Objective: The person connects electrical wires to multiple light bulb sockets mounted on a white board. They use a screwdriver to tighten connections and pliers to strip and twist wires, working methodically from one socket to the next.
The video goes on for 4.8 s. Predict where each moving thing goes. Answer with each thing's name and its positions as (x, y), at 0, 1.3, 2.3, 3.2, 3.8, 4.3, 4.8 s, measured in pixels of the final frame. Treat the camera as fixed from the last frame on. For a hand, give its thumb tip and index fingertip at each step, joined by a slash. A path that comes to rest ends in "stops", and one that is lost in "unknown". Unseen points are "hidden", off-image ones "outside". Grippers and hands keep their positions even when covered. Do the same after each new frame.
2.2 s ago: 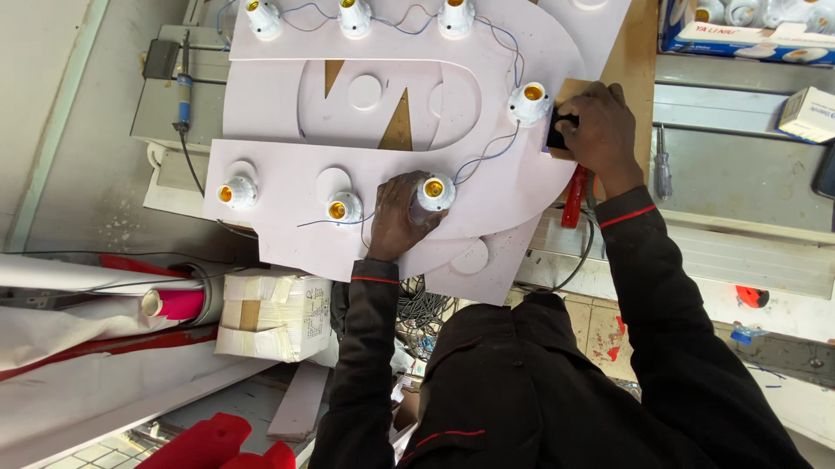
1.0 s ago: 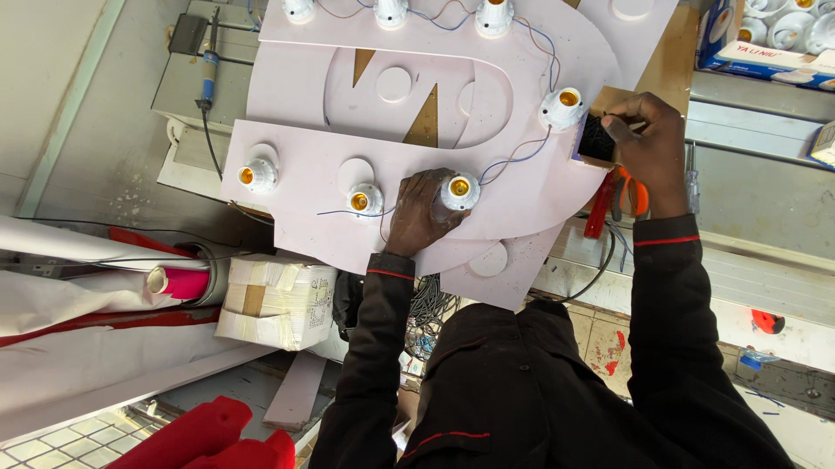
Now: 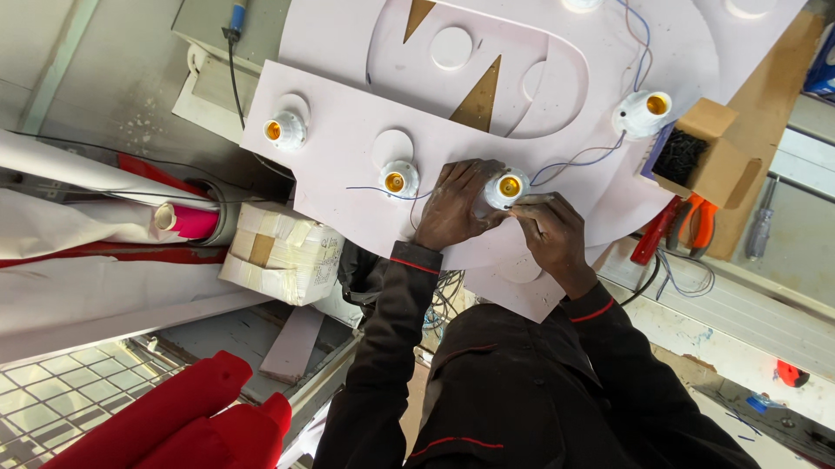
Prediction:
red-handled screwdriver: (655, 232) (655, 232) (642, 231) (673, 241) (622, 206) (553, 222) (524, 228)
right hand: (512, 206)/(511, 210) (509, 202)/(517, 202) (668, 266)/(643, 231) (715, 259)/(699, 226) (645, 211)/(644, 191) (544, 239)/(553, 182) (528, 239)/(507, 210)

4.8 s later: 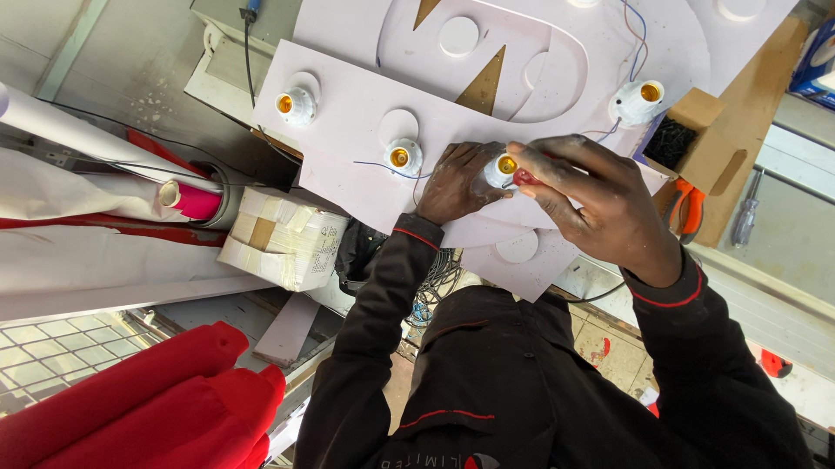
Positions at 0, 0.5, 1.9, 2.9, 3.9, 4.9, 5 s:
red-handled screwdriver: (523, 177) (525, 167) (543, 153) (547, 162) outside (674, 110) (668, 114)
right hand: (527, 184)/(508, 153) (516, 174)/(514, 137) (521, 153)/(531, 97) (535, 160)/(534, 115) (759, 118)/(808, 97) (670, 138)/(685, 128) (665, 143)/(681, 130)

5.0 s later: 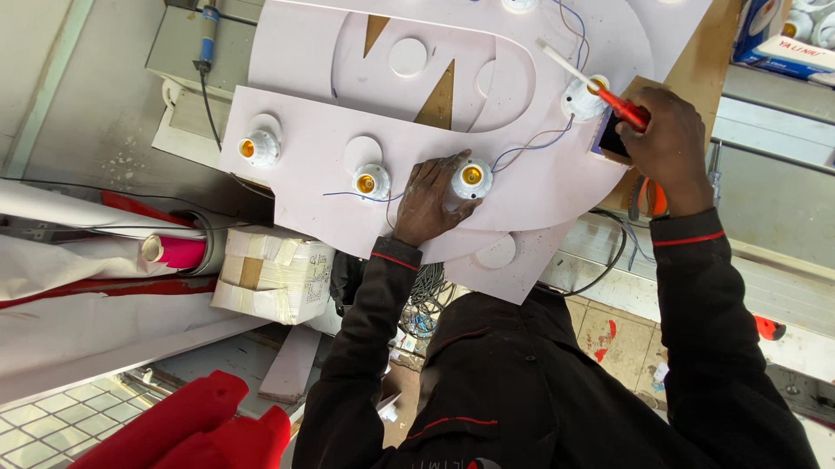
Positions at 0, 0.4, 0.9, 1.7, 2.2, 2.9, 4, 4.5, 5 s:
red-handled screwdriver: (616, 103) (607, 112) (635, 103) (486, 148) (484, 151) (475, 138) (553, 116) (531, 130) (474, 107)
right hand: (620, 129)/(633, 115) (628, 137)/(625, 118) (652, 118)/(649, 109) (473, 153)/(475, 148) (480, 158)/(476, 153) (475, 155)/(469, 132) (577, 97)/(606, 73) (531, 162)/(580, 89) (485, 112)/(467, 64)

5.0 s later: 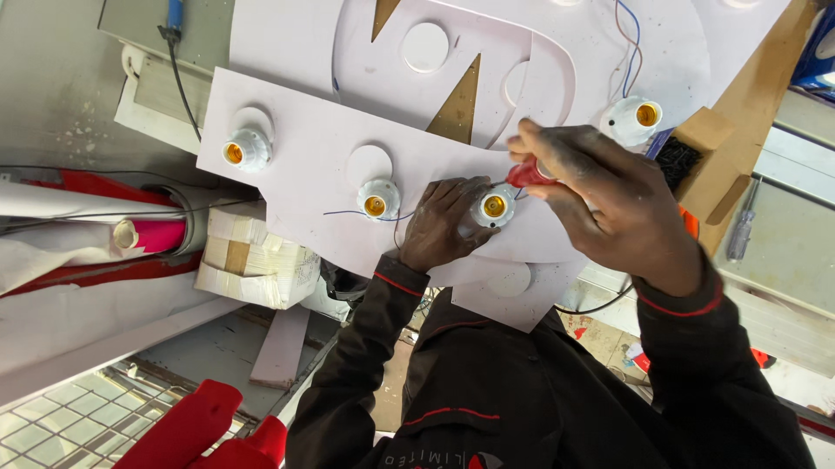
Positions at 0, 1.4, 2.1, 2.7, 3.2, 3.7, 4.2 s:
red-handled screwdriver: (527, 175) (544, 133) (524, 187) (515, 168) (546, 178) (723, 186) (808, 152)
white bulb socket: (493, 206) (492, 204) (493, 201) (492, 205) (493, 203) (494, 207) (520, 209)
left hand: (498, 227)/(491, 186) (499, 228)/(488, 186) (499, 226)/(486, 181) (499, 228)/(486, 184) (497, 231)/(487, 180) (503, 229)/(492, 182) (524, 230)/(510, 190)
right hand: (536, 177)/(528, 127) (519, 133)/(537, 68) (537, 198)/(497, 161) (520, 166)/(503, 130) (516, 185)/(543, 145) (764, 198)/outside (799, 181)/(820, 181)

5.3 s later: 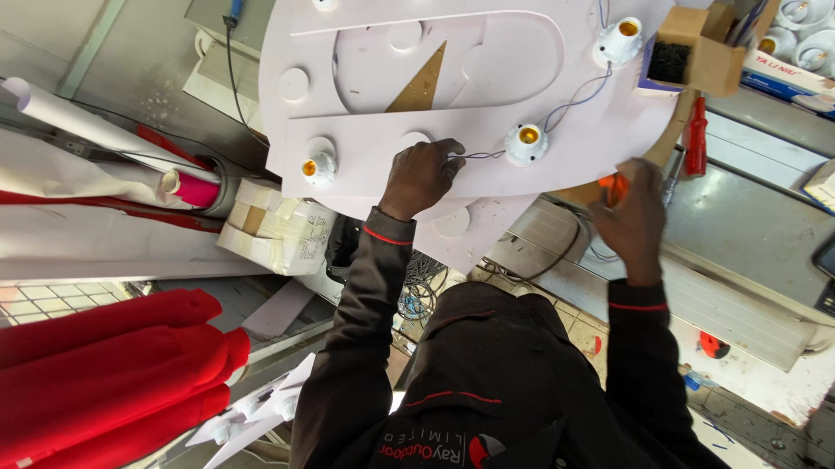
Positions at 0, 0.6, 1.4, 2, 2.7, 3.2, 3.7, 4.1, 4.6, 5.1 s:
orange-handled pliers: (613, 186) (599, 149) (588, 126) stops
white letter-shaped board: (429, 126) (415, 117) stops
white bulb socket: (359, 147) (359, 147) (432, 139) (417, 144) (421, 145) (408, 138) (420, 147) (412, 145) (420, 150) (419, 151)
blue and brown wire pair: (475, 155) (457, 143) (413, 139) (411, 158) (412, 158) (399, 156) (458, 167) (454, 165) (455, 162) (448, 172)
left hand: (455, 163)/(461, 154) (405, 139)/(413, 136) (388, 134)/(394, 137) (381, 150)/(380, 148) (357, 147)/(356, 144) (366, 140)/(365, 136) (414, 153)/(398, 124) (403, 152)/(397, 124) (411, 155)/(408, 144) (410, 166)/(399, 122)
right hand: (596, 208)/(617, 172) (584, 161)/(593, 142) (404, 147)/(416, 116) (395, 165)/(392, 122) (411, 168)/(408, 121) (369, 158)/(366, 138) (434, 146)/(432, 143) (437, 149)/(434, 147) (434, 147)/(431, 132) (426, 160)/(423, 156)

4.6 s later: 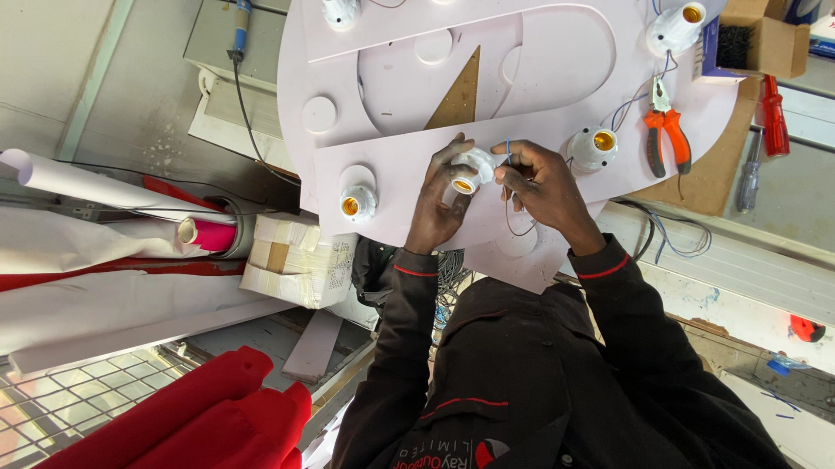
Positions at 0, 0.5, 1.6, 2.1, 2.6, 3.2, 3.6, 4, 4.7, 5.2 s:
white bulb socket: (470, 172) (470, 174) (477, 179) (474, 166) (478, 168) (484, 166) (490, 169) (500, 174) (515, 187) (527, 184)
blue and brown wire pair: (508, 179) (500, 191) (496, 198) (529, 181) (510, 181) (512, 178) (515, 191) (511, 164) (531, 194) (549, 194)
left hand: (479, 183)/(477, 174) (483, 198)/(466, 151) (485, 203)/(470, 168) (473, 185)/(463, 159) (476, 189)/(466, 159) (490, 190)/(478, 163) (502, 191)/(487, 159) (511, 195)/(506, 164) (520, 207)/(525, 182) (526, 210)/(530, 172)
right hand: (500, 171)/(492, 154) (493, 186)/(486, 181) (502, 192)/(504, 186) (527, 184)/(534, 155) (522, 187)/(512, 182) (522, 181)/(513, 178) (518, 185)/(507, 174) (517, 180)/(511, 177) (527, 185)/(527, 181) (553, 195)/(551, 187)

